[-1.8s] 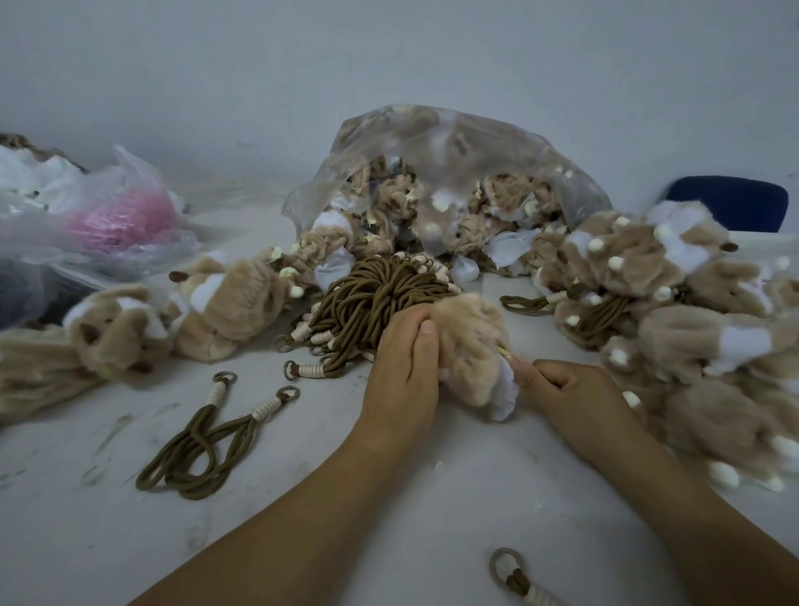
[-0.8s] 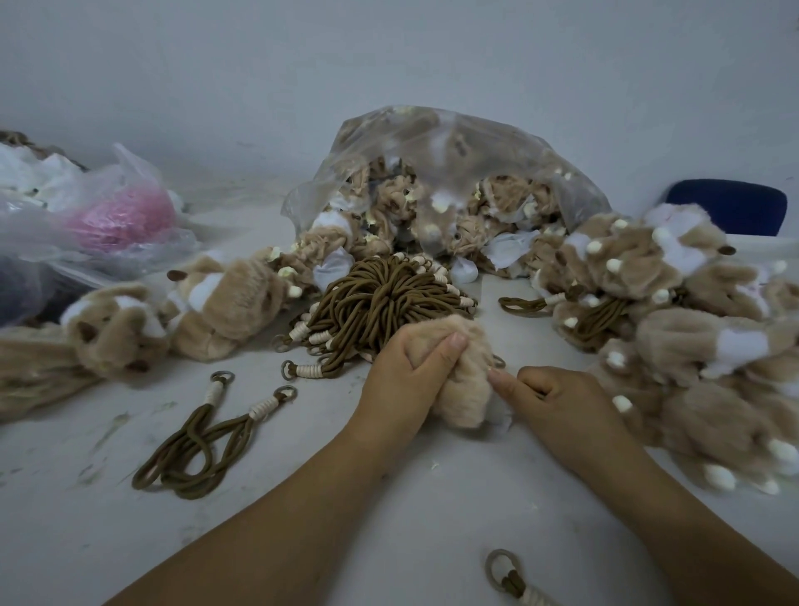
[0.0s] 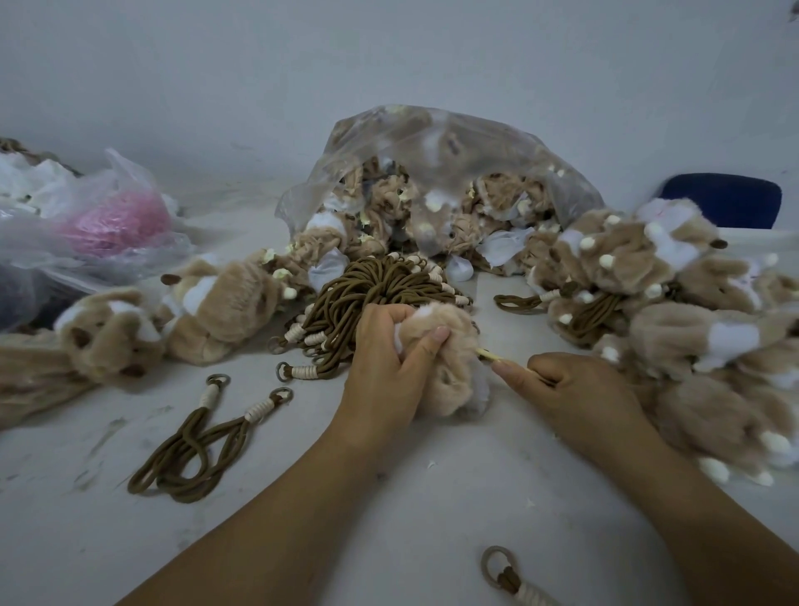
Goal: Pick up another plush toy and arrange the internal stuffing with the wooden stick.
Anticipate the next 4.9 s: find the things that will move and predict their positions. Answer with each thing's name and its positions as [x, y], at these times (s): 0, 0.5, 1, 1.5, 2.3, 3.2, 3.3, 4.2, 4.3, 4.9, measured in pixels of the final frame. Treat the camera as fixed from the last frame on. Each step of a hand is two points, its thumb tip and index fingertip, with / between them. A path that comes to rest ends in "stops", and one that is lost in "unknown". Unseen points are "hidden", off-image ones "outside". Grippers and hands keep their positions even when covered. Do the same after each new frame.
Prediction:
tan and white plush toy: [446, 360] [454, 356] [442, 349] [467, 363] [453, 398] [477, 352] [478, 350] [478, 359] [481, 362] [494, 367]
thin wooden stick: [494, 359] [501, 358] [508, 357] [509, 363] [510, 375] hidden hidden hidden hidden hidden
left hand: [438, 326]/[423, 323] [422, 300]/[466, 306] [432, 319]/[425, 319] [460, 331]/[476, 324] [431, 332]/[451, 365] [450, 295]/[465, 320] [448, 296]/[465, 317] [456, 291]/[471, 331] [462, 295]/[474, 335] [481, 304]/[481, 334]
right hand: [501, 369]/[563, 392] [488, 366]/[538, 401] [502, 362]/[565, 388] [490, 363]/[536, 404] [482, 373]/[557, 397] [514, 352]/[557, 396] [509, 354]/[555, 399] [512, 359]/[546, 386] [516, 359]/[547, 386] [510, 356]/[536, 389]

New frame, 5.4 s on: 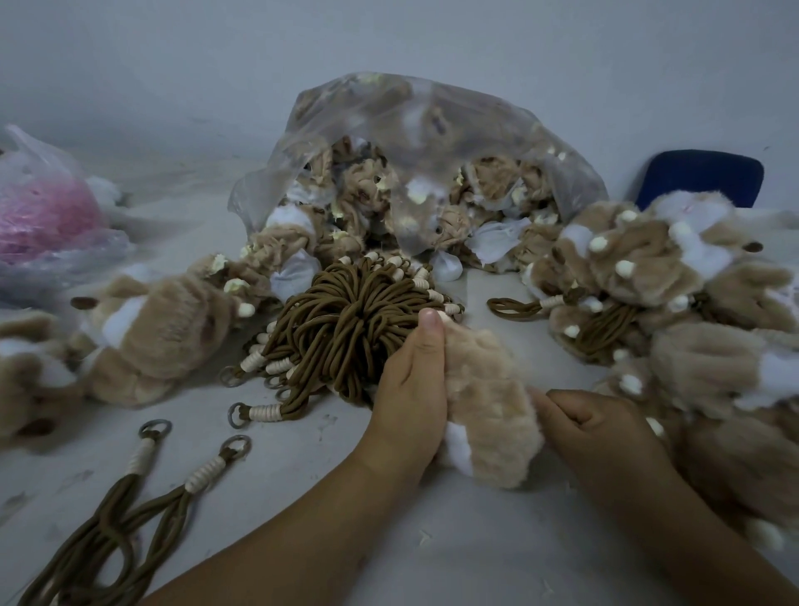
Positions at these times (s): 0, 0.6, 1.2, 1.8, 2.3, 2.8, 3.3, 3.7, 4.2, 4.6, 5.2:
tan and white plush toy: [487, 402] [517, 344] [431, 340] [488, 336] [469, 331] [461, 331] [493, 333] [464, 334] [481, 356] [487, 343] [495, 373]
thin wooden stick: hidden hidden [509, 377] [518, 376] [527, 374] [498, 383] [503, 376] [504, 381] [502, 387] [506, 375] hidden
left hand: [434, 308]/[483, 346] [513, 355]/[477, 305] [353, 283]/[373, 274] [446, 310]/[432, 308] [439, 314]/[444, 334] [412, 300]/[445, 332] [491, 320]/[479, 303] [469, 314]/[455, 321] [495, 330]/[515, 346] [450, 308]/[474, 293] [435, 331]/[464, 343]
right hand: [518, 387]/[558, 430] [573, 366]/[555, 393] [530, 393]/[560, 432] [543, 378]/[574, 413] [532, 382]/[553, 419] [508, 393]/[557, 426] [518, 394]/[557, 423] [526, 394]/[559, 417] [508, 397]/[529, 424] [514, 389]/[562, 426] [504, 385]/[507, 431]

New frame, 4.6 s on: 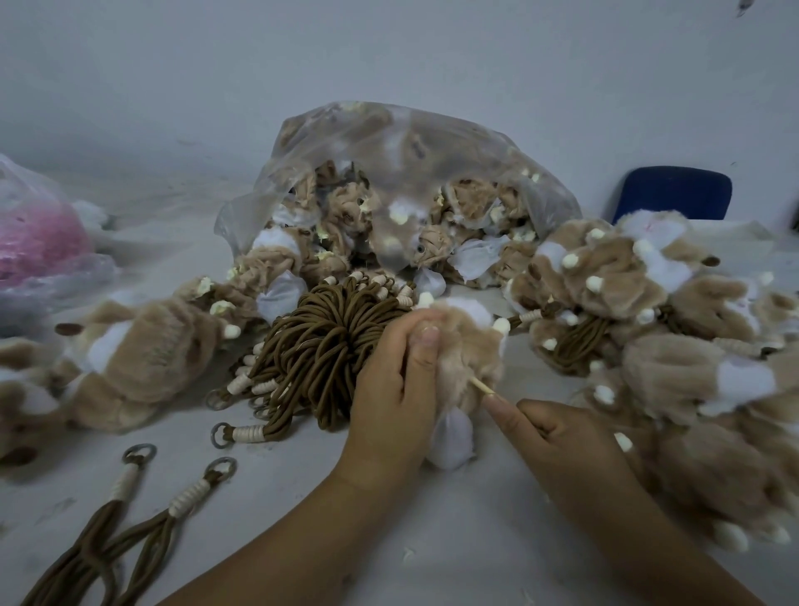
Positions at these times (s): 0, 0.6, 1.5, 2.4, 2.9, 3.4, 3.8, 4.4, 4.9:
tan and white plush toy: [464, 360] [475, 388] [483, 389] [466, 379] [441, 343] [447, 337] [409, 322] [458, 339] [461, 361]
thin wooden stick: [486, 390] hidden hidden [489, 394] [487, 373] [488, 375] [489, 377] [510, 378] [502, 405]
left hand: [429, 327]/[451, 312] [417, 349]/[444, 360] [448, 343]/[465, 339] [457, 346]/[461, 368] [395, 313]/[409, 344] [453, 328]/[465, 333] [399, 313]/[426, 302] [438, 339]/[424, 324] [447, 356]/[447, 351]
right hand: [492, 404]/[541, 439] [483, 400]/[488, 445] [496, 396]/[498, 442] [495, 398]/[526, 450] [510, 396]/[552, 443] [496, 406]/[516, 429] [507, 396]/[554, 437] [513, 389]/[536, 432] [498, 411]/[544, 446]

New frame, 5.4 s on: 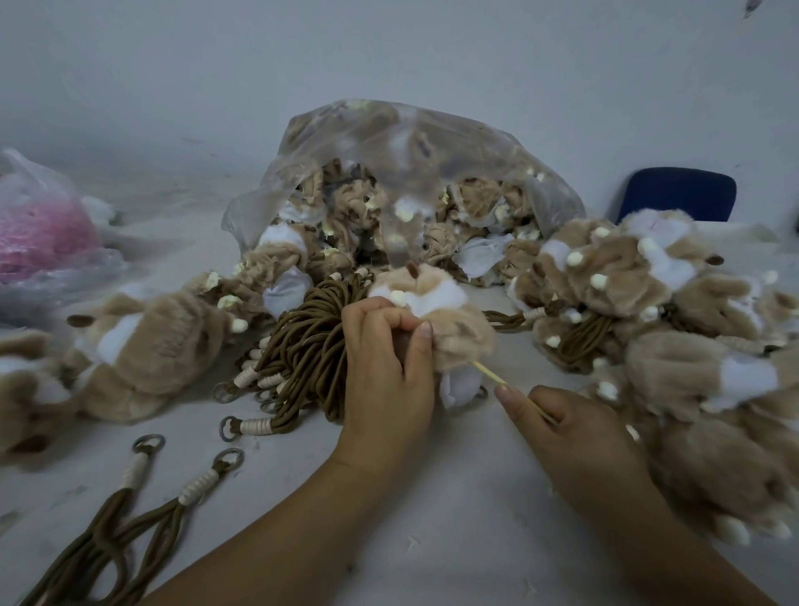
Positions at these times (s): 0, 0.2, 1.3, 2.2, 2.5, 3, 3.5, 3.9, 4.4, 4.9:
tan and white plush toy: [443, 322] [443, 331] [474, 367] [474, 378] [455, 376] [482, 407] [456, 388] [449, 384] [423, 371] [449, 386]
thin wooden stick: [496, 379] [490, 373] [507, 377] [494, 387] [492, 379] [491, 383] [491, 387] [486, 377] [479, 357] [484, 378]
left hand: [421, 321]/[413, 326] [404, 314]/[403, 324] [495, 348]/[518, 352] [485, 347]/[498, 373] [460, 319]/[468, 355] [487, 346]/[496, 388] [440, 318]/[442, 390] [414, 314]/[441, 383] [365, 297]/[421, 342] [424, 315]/[443, 375]
right hand: [508, 391]/[559, 432] [505, 392]/[554, 428] [517, 397]/[556, 440] [495, 397]/[522, 433] [502, 399]/[544, 435] [499, 404]/[527, 444] [503, 400]/[553, 431] [504, 395]/[550, 426] [515, 387]/[565, 431] [505, 396]/[557, 437]

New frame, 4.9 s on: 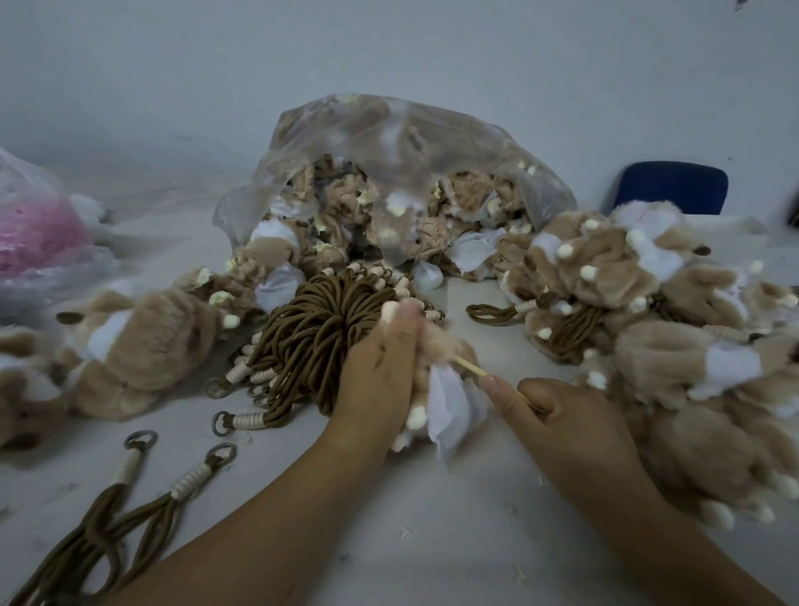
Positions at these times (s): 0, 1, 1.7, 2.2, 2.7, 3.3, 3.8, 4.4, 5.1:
tan and white plush toy: [439, 377] [456, 400] [420, 364] [452, 379] [480, 399] [484, 395] [486, 401] [485, 400] [474, 400]
thin wooden stick: [476, 370] hidden [464, 359] hidden hidden hidden [450, 337] stops
left hand: [413, 307]/[435, 367] [429, 318]/[460, 379] [363, 294]/[424, 320] [403, 306]/[450, 305] [479, 373]/[477, 380] [480, 372]/[473, 364] [487, 373]/[486, 381] [483, 381]/[467, 394] [458, 376]/[453, 378]
right hand: [495, 387]/[547, 426] [486, 389]/[527, 425] [501, 377]/[538, 418] [450, 423]/[467, 374] [517, 374]/[520, 376] [480, 389]/[488, 406] [504, 370]/[491, 383] [509, 369]/[497, 385] [492, 383]/[498, 398]

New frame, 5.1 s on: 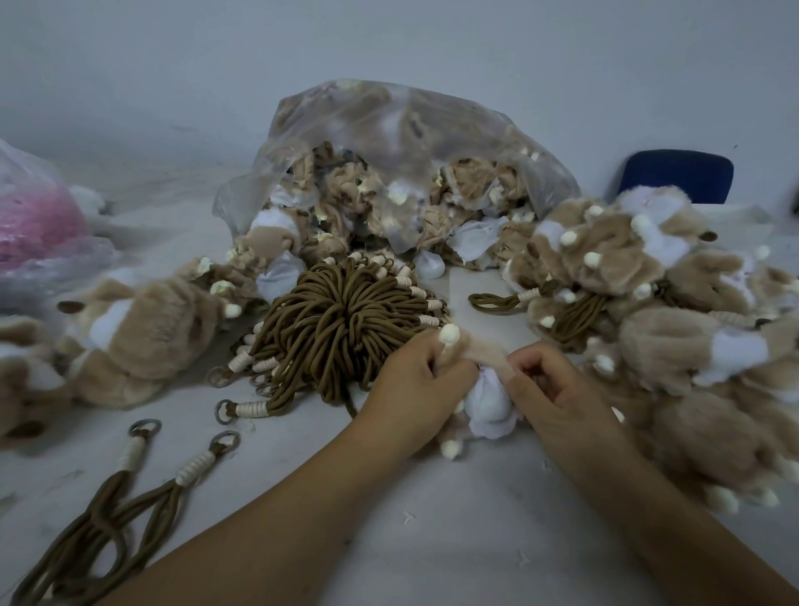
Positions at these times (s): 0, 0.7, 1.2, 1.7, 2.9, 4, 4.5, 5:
tan and white plush toy: [477, 387] [485, 392] [518, 359] [504, 355] [495, 362] [506, 363] [508, 366] [510, 373]
left hand: [461, 364]/[456, 366] [493, 368]/[476, 387] [513, 370]/[502, 379] [499, 361]/[508, 350] [492, 366]/[485, 373] [495, 367]/[496, 379] [516, 389]/[511, 392] [530, 388]/[512, 380]
right hand: [496, 370]/[502, 385] [493, 367]/[503, 380] [540, 349]/[537, 361] [520, 356]/[514, 364] [499, 368]/[510, 400] [509, 361]/[513, 380] [523, 357]/[515, 356] [525, 355]/[508, 358]

